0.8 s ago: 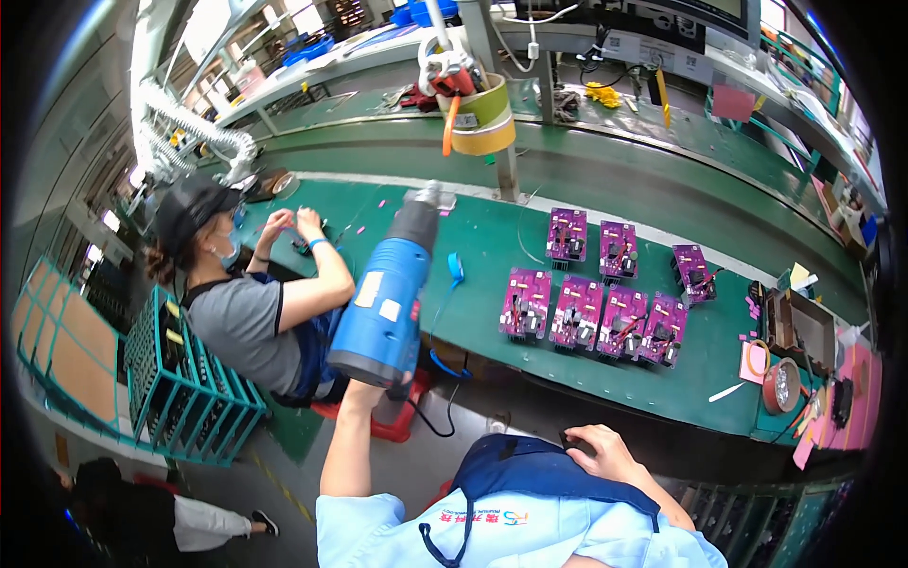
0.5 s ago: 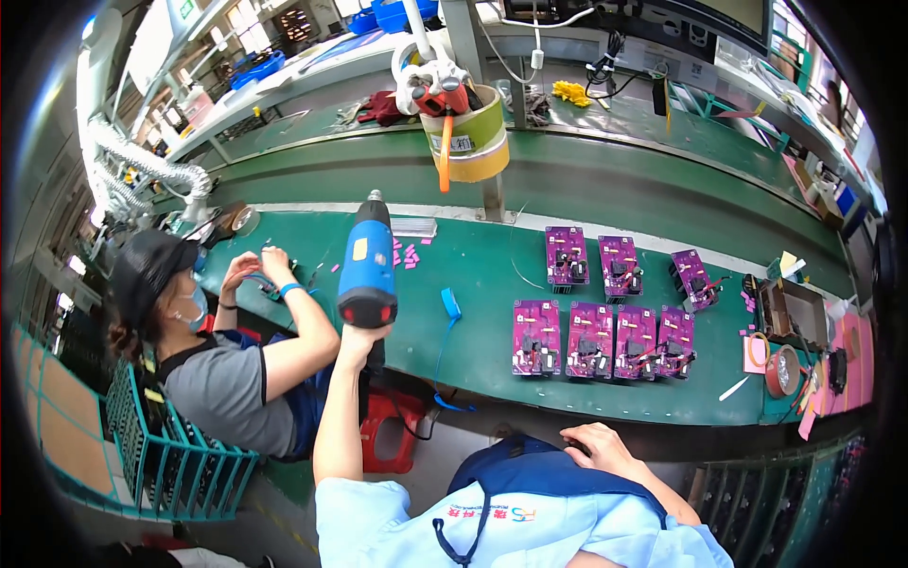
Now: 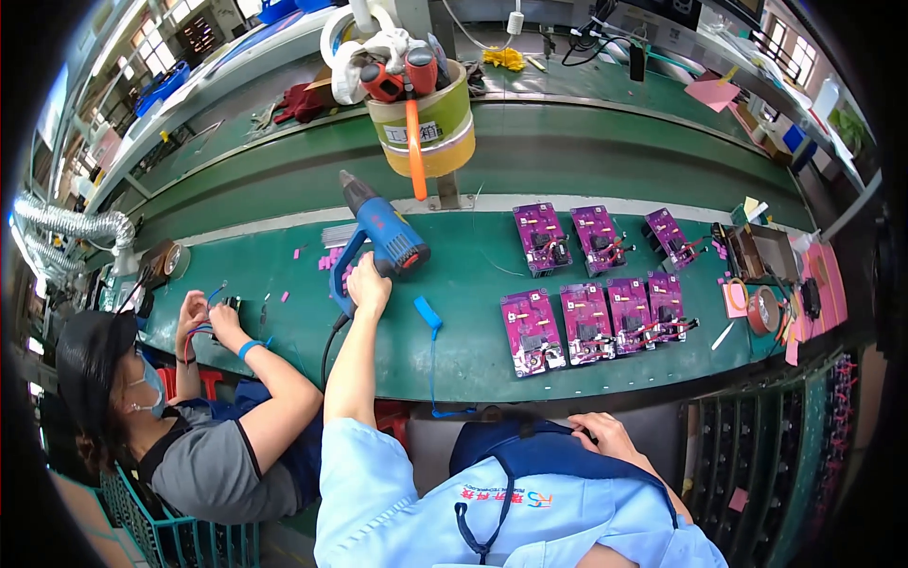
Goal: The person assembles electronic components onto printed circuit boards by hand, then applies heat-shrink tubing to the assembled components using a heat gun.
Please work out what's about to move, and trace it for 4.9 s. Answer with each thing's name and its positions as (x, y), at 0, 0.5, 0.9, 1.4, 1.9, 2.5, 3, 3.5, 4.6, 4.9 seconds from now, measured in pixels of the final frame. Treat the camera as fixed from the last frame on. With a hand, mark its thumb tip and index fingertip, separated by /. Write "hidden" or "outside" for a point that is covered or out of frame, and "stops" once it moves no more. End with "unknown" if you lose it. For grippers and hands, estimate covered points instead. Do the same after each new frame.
blue heat gun: (380, 239) (389, 245) (396, 250) stops
blue anti-static wrist strap: (427, 312) (427, 312) (427, 312) (441, 311) (518, 419) (665, 461) (719, 452) (696, 429) hidden hidden
left hand: (383, 280)/(372, 254) (395, 294)/(380, 260) (397, 296)/(379, 266) (446, 323)/(444, 317) (508, 436)/(511, 426) (621, 490)/(629, 477) (684, 485)/(684, 482) (687, 477)/(700, 463) (519, 351)/(512, 346) (505, 357)/(502, 352)
right hand: (575, 436)/(572, 422) (561, 434)/(558, 419) (545, 434)/(543, 419) (566, 424)/(566, 407) (509, 424)/(492, 404) (700, 438)/(686, 367) (747, 354)/(734, 333) (627, 383)/(629, 382) (643, 415)/(638, 417) (632, 412)/(626, 415)

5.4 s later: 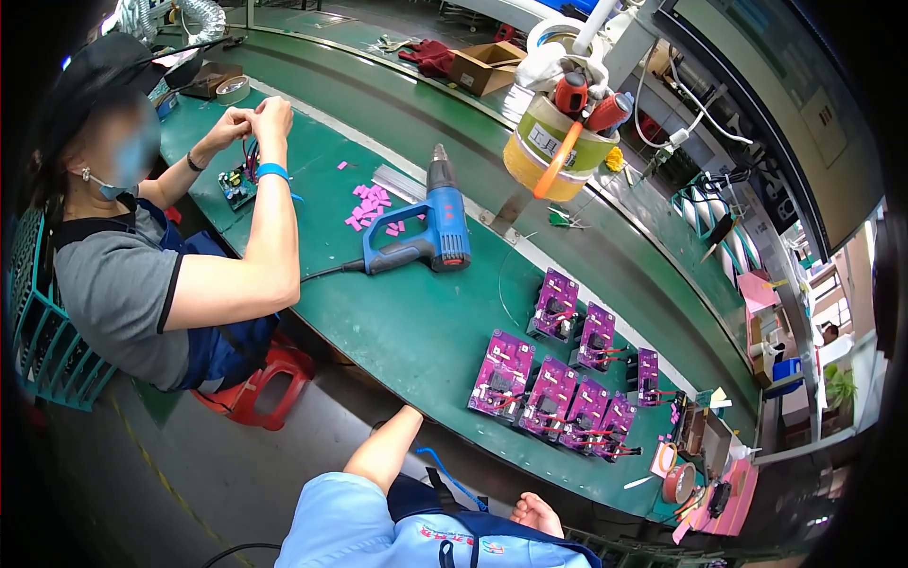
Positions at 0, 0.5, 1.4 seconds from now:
left hand: (447, 390)/(450, 387) (413, 429)/(418, 434) (539, 528)/(532, 530)
right hand: (532, 498)/(525, 497) (526, 498)/(520, 496) (533, 542)/(530, 540)

